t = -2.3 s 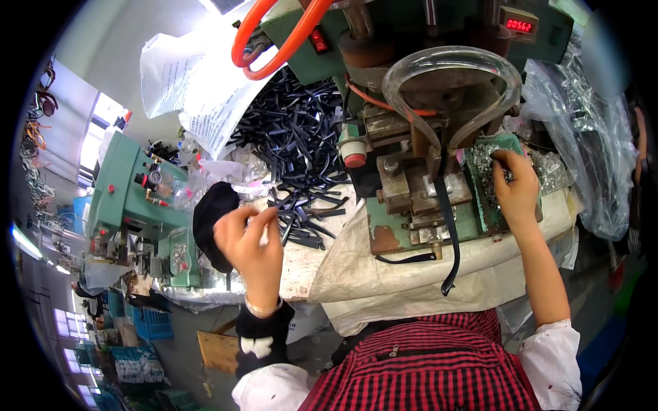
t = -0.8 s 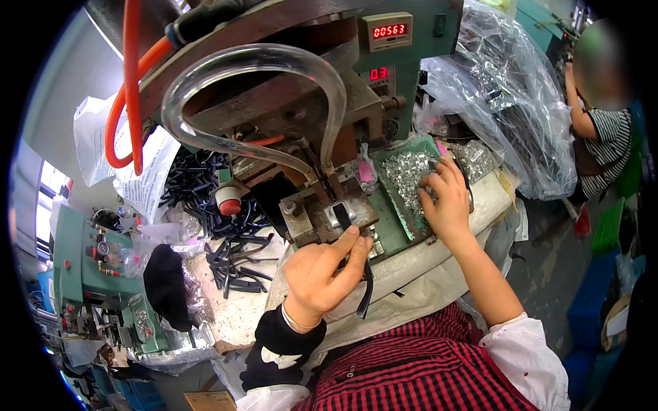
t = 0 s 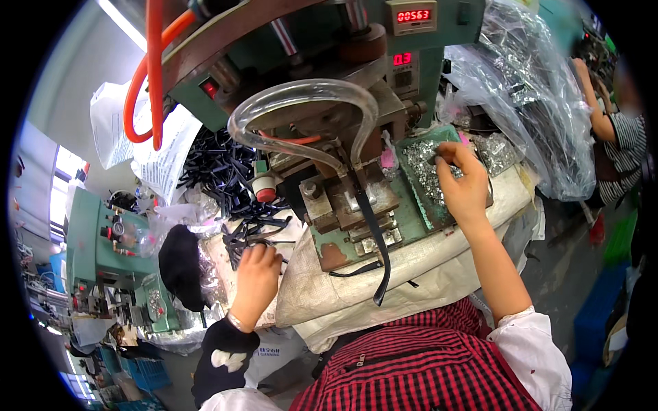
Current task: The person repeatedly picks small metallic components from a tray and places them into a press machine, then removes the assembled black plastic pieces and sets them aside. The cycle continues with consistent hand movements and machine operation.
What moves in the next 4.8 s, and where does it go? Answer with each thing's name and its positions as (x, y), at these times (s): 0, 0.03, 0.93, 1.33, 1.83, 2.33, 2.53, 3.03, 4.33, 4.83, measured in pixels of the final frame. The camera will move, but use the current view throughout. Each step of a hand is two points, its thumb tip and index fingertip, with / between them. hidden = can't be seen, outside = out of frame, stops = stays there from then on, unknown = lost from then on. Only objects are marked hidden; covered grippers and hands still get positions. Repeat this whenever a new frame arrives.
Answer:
black plastic eyeglass temple arm: hidden hidden (238, 267) (383, 247) (379, 243) (379, 243) (379, 243) (379, 243) hidden hidden
black plastic eyeglass temple arm: hidden hidden hidden hidden hidden hidden (244, 260) (257, 239) (376, 246) (376, 246)
left hand: (278, 265)/(279, 259) (279, 263)/(280, 258) (254, 251)/(251, 245) (391, 243)/(388, 240) (360, 262)/(361, 255) (240, 250)/(235, 253) (246, 265)/(242, 263) (275, 230)/(275, 229) (242, 272)/(242, 259) (230, 239)/(220, 223)
right hand: (439, 162)/(438, 156) (439, 163)/(438, 156) (362, 188)/(369, 151) (416, 180)/(414, 158) (447, 172)/(448, 166) (452, 170)/(449, 164) (472, 189)/(472, 182) (369, 186)/(376, 155) (447, 168)/(449, 163) (461, 183)/(461, 177)

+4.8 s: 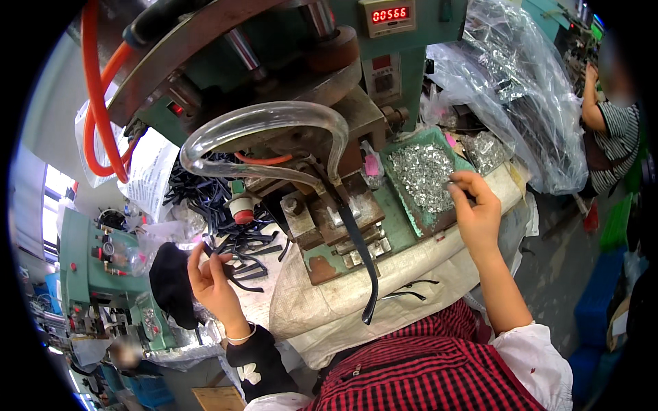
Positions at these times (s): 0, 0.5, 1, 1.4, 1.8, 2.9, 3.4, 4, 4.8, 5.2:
black plastic eyeglass temple arm: (227, 275) (239, 249) (371, 261) (384, 251) (363, 255) hidden hidden hidden hidden hidden
black plastic eyeglass temple arm: hidden hidden hidden hidden hidden (201, 284) (368, 267) (365, 256) (365, 256) hidden
black plastic eyeglass temple arm: hidden hidden hidden hidden hidden hidden hidden hidden (228, 261) (282, 292)
left hand: (217, 257)/(207, 241) (250, 244)/(256, 242) (373, 247)/(371, 244) (367, 259)/(365, 256) (246, 283)/(245, 282) (221, 266)/(222, 261) (370, 251)/(373, 248) (231, 269)/(229, 264) (212, 254)/(216, 251) (285, 296)/(278, 298)
right hand: (449, 187)/(450, 180) (351, 197)/(359, 169) (405, 189)/(406, 169) (433, 179)/(435, 173) (437, 154)/(428, 154) (345, 212)/(348, 169) (428, 181)/(432, 175) (437, 163)/(437, 155) (363, 194)/(365, 167) (345, 212)/(349, 169)

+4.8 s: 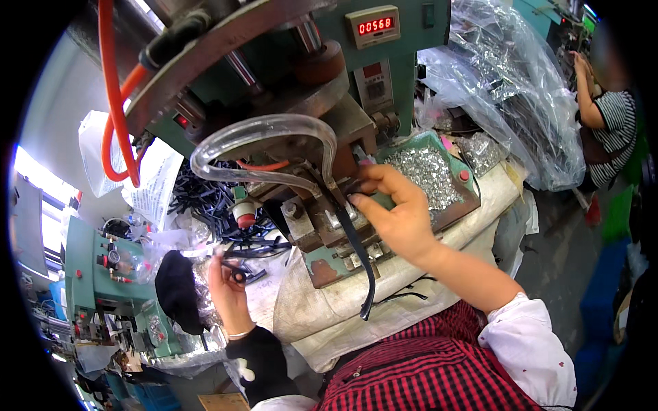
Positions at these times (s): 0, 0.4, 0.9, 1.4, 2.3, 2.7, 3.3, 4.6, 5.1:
black plastic eyeglass temple arm: (232, 267) (284, 291) (365, 265) (363, 257) (363, 257) hidden hidden hidden hidden
black plastic eyeglass temple arm: hidden hidden hidden hidden (239, 239) (297, 299) (380, 251) (334, 300) (334, 300)
black plastic eyeglass temple arm: hidden hidden hidden hidden hidden hidden hidden (222, 258) (207, 229)
left hand: (216, 260)/(221, 257) (287, 295)/(279, 296) (366, 251)/(366, 252) (227, 289)/(223, 283) (248, 234)/(246, 232) (315, 281)/(302, 282) (375, 253)/(371, 254) (233, 255)/(229, 247) (236, 214)/(236, 209)
right hand: (359, 197)/(361, 172) (342, 215)/(345, 173) (421, 186)/(424, 176) (421, 174)/(423, 170) (352, 200)/(352, 176) (346, 218)/(344, 179) (427, 183)/(429, 174) (407, 180)/(408, 173) (338, 204)/(337, 173)

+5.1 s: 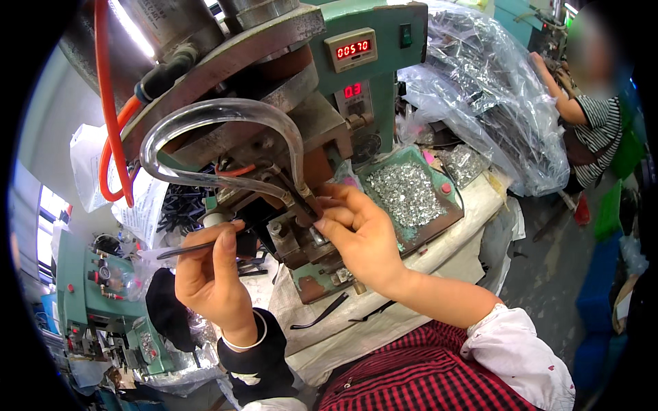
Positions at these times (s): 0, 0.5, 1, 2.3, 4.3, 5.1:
black plastic eyeglass temple arm: (197, 247) (199, 264) (202, 246) (234, 327) hidden hidden
left hand: (225, 232)/(224, 227) (234, 250)/(232, 245) (232, 237)/(228, 234) outside (202, 313)/(202, 305) (208, 290)/(211, 281)
right hand: (322, 222)/(320, 192) (320, 227)/(321, 194) (322, 225)/(321, 190) (412, 180)/(414, 181) (489, 212)/(489, 210) (323, 225)/(327, 198)

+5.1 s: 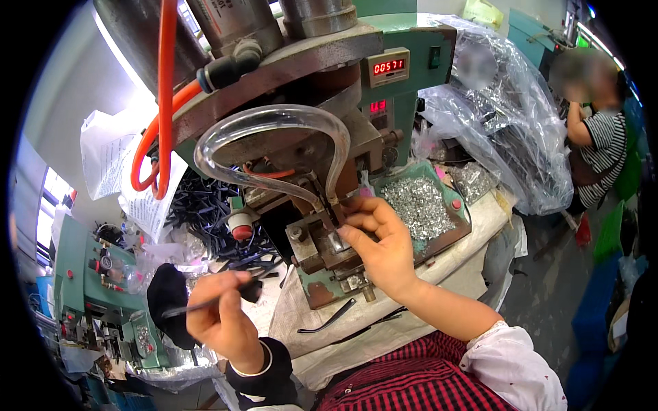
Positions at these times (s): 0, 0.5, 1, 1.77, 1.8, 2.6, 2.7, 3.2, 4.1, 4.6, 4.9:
black plastic eyeglass temple arm: (211, 301) (295, 286) (363, 276) (364, 276) (364, 276) (364, 276) hidden hidden hidden hidden hidden
black plastic eyeglass temple arm: hidden hidden hidden hidden hidden (248, 290) (228, 285) (364, 280) stops
black plastic eyeglass temple arm: hidden hidden hidden hidden hidden hidden hidden hidden (219, 271) (198, 280) (224, 280)
left hand: (225, 290)/(229, 281) (284, 283)/(288, 283) (367, 275)/(370, 272) (228, 281)/(225, 281) (230, 279)/(226, 280) (256, 285)/(256, 275) (229, 283)/(235, 279) (371, 275)/(374, 273) (216, 277)/(215, 275) (216, 285)/(216, 284) (238, 270)/(237, 267)
right hand: (340, 232)/(346, 207) (355, 262)/(350, 212) (432, 198)/(437, 193) (425, 193)/(421, 188) (423, 192)/(418, 187) (349, 226)/(354, 197) (341, 228)/(346, 195) (421, 211)/(423, 203) (414, 195)/(417, 195) (411, 224)/(409, 217) (352, 224)/(356, 202)

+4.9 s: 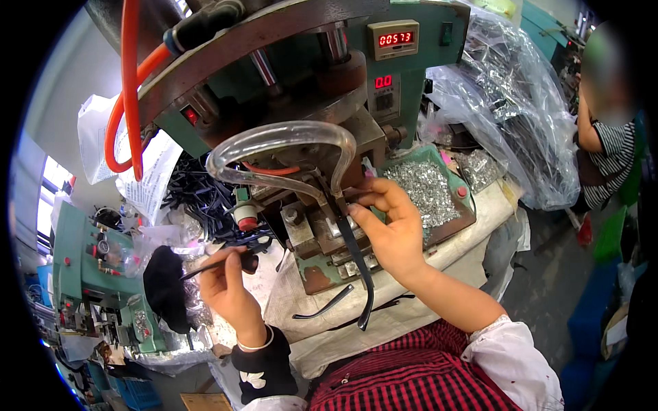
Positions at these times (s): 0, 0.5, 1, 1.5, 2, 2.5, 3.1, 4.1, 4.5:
black plastic eyeglass temple arm: (216, 264) (333, 266) (367, 264) (371, 260) (371, 260) (371, 260) (371, 260) hidden hidden
left hand: (231, 254)/(230, 251) (338, 267)/(346, 265) (367, 259)/(370, 256) (219, 263)/(219, 261) (239, 275)/(237, 270) (247, 320)/(244, 308) (237, 297)/(237, 297) (369, 280)/(366, 270) (374, 273)/(371, 265)
right hand: (351, 209)/(356, 185) (420, 207)/(419, 187) (440, 178)/(442, 174) (447, 193)/(446, 183) (449, 211)/(446, 202) (355, 208)/(361, 180) (444, 203)/(445, 178) (422, 197)/(425, 193) (414, 203)/(416, 197)

